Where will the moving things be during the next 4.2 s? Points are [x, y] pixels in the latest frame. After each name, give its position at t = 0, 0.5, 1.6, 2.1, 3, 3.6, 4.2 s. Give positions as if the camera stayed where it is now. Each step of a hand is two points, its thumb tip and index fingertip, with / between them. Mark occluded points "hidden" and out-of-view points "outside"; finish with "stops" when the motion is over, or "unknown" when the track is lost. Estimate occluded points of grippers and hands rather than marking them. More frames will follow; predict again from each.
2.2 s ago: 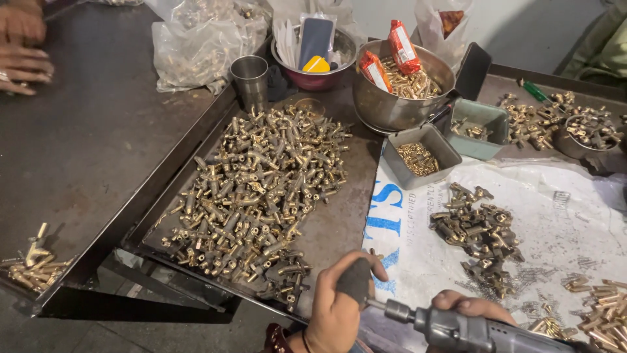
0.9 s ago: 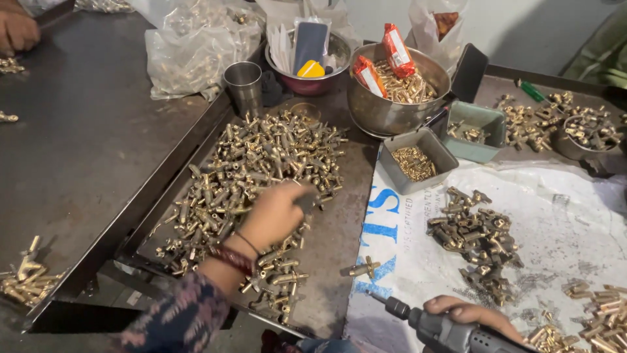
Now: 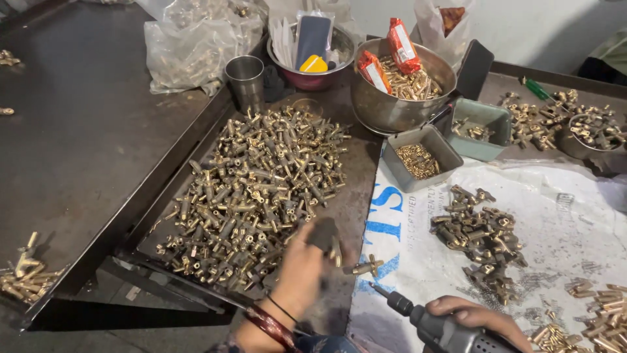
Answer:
grey power screwdriver: [451, 333] [440, 344] [455, 335] [437, 343] [420, 344] [436, 335] [436, 335]
brass valve fitting: [336, 254] [361, 292] [373, 297] [358, 289] [365, 302] [106, 167] outside
left hand: [333, 239]/[342, 236] [365, 257]/[378, 287] [362, 260]/[383, 279] [356, 242]/[383, 271] [370, 272]/[391, 286] [245, 182]/[251, 159] [287, 218]/[307, 206]
right hand: [486, 340]/[462, 317] outside/[462, 335] [457, 346]/[468, 318] [490, 352]/[470, 341] outside/[452, 348] [490, 349]/[471, 340] [482, 350]/[465, 329]

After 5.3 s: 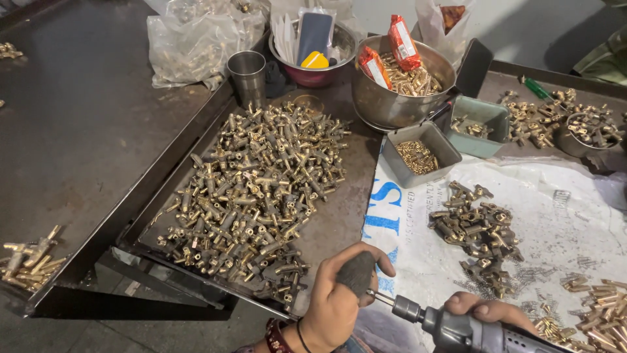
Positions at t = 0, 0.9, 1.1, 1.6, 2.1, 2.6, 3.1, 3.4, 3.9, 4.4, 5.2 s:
grey power screwdriver: [466, 332] [441, 340] [454, 341] [450, 337] [446, 336] [440, 335] [459, 321] [458, 329] [455, 332] [457, 336] [464, 338]
brass valve fitting: [364, 289] [112, 132] stops
brass valve fitting: hidden hidden [239, 174] [365, 281] [362, 282] [366, 287] [140, 164] [98, 136] stops
brass valve fitting: hidden hidden hidden hidden hidden hidden hidden [242, 168] [338, 256] [356, 277] [362, 281]
left hand: [366, 261]/[387, 275] [266, 188]/[275, 179] [257, 189]/[271, 168] [370, 250]/[379, 282] [361, 243]/[381, 272] [362, 255]/[380, 273] [222, 161]/[215, 145] [247, 184]/[252, 170] [329, 222]/[337, 247] [364, 249]/[369, 247] [362, 243]/[390, 280]
right hand: [508, 329]/[483, 310] [477, 344]/[455, 321] [483, 349]/[454, 323] [490, 338]/[469, 321] [495, 343]/[476, 324] [495, 338]/[475, 331] [499, 322]/[480, 309] [495, 338]/[473, 323] [494, 340]/[475, 320] [499, 348]/[478, 324] [506, 342]/[484, 321]

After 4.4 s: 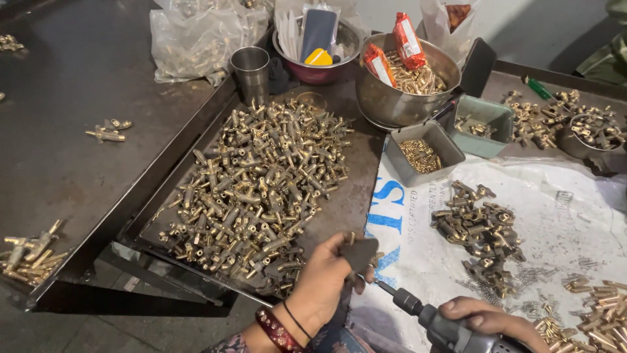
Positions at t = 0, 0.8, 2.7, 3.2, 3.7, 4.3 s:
grey power screwdriver: [456, 332] [463, 335] hidden hidden hidden [428, 293]
brass valve fitting: [357, 273] [362, 278] [346, 287] [41, 154] outside outside
brass valve fitting: hidden hidden hidden hidden [277, 156] [310, 232]
left hand: [364, 245]/[369, 243] [363, 239]/[390, 276] [360, 265]/[378, 277] [273, 157]/[290, 147] [295, 176]/[294, 170] [331, 213]/[349, 240]

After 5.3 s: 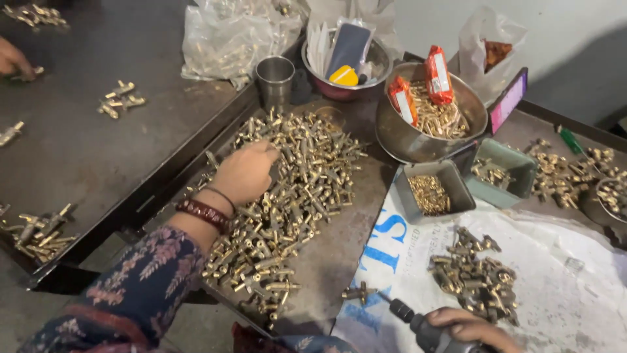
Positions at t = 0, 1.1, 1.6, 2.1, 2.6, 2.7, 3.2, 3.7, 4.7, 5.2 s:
grey power screwdriver: [438, 336] [440, 339] [455, 338] [452, 338] [449, 338] [449, 339] [433, 345] [445, 350] [474, 338] [461, 333]
brass valve fitting: hidden [361, 287] [363, 277] [377, 300] [310, 229] [189, 152] [104, 107] stops
brass valve fitting: hidden hidden hidden hidden hidden hidden hidden [366, 293] [372, 304] [161, 133]
left hand: [263, 172]/[274, 162] [366, 259]/[375, 285] [367, 243]/[378, 279] [394, 273]/[397, 302] [322, 229]/[330, 231] [276, 185]/[278, 164] [327, 212]/[331, 202] [371, 263]/[378, 284] [373, 274]/[390, 288] [306, 201]/[308, 183]
right hand: [474, 352]/[455, 330] [467, 347]/[458, 323] [481, 343]/[476, 323] unknown

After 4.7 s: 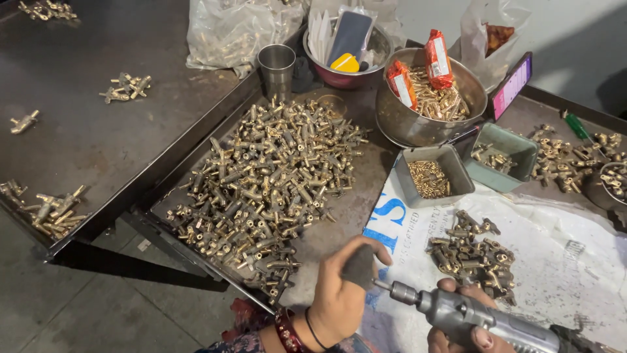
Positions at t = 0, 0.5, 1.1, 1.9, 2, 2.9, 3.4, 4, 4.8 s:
grey power screwdriver: [472, 320] [460, 315] [446, 320] [432, 327] [433, 327] [448, 332] [447, 327] [441, 332] [450, 330]
brass valve fitting: [366, 277] [170, 120] [102, 92] stops
brass valve fitting: hidden hidden [370, 218] [117, 96] [64, 74] stops
brass valve fitting: hidden hidden hidden hidden hidden [360, 264] [361, 267] [364, 277] [363, 272]
left hand: [370, 252]/[386, 266] [308, 186]/[310, 169] [362, 236]/[367, 236] [325, 188]/[329, 169] [344, 198]/[345, 185] [370, 239]/[378, 265] [366, 230]/[381, 257] [377, 250]/[389, 268] [369, 230]/[386, 257]
right hand: [477, 331]/[463, 291] [479, 327]/[478, 299] [462, 326]/[459, 304] [454, 329]/[444, 309] [462, 329]/[445, 310] [468, 333]/[460, 311] [479, 332]/[467, 314] [484, 340]/[466, 328] [495, 335]/[475, 320]

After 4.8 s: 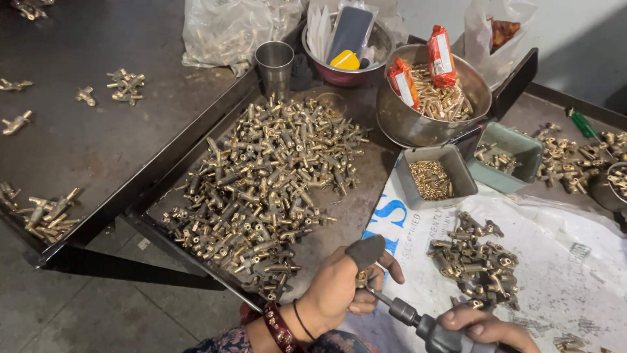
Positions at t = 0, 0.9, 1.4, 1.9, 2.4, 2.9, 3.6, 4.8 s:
grey power screwdriver: [453, 339] [474, 336] [472, 335] [456, 336] [449, 332] [448, 345] [474, 332] [447, 337]
brass valve fitting: [363, 278] [374, 293] [373, 275] [383, 260] hidden hidden hidden hidden
brass valve fitting: hidden hidden hidden hidden [371, 275] [377, 284] [372, 295] [143, 76]
left hand: [370, 239]/[387, 267] [376, 283]/[394, 278] [376, 247]/[394, 264] [326, 220]/[328, 218] [378, 248]/[374, 269] [374, 241]/[390, 283] [372, 265]/[388, 269] [360, 248]/[370, 281]
right hand: [499, 345]/[479, 329] [497, 322]/[481, 305] [503, 343]/[496, 322] [485, 346]/[474, 322] [479, 339]/[469, 318] outside/[475, 335] [474, 337]/[460, 303] [467, 346]/[459, 321]

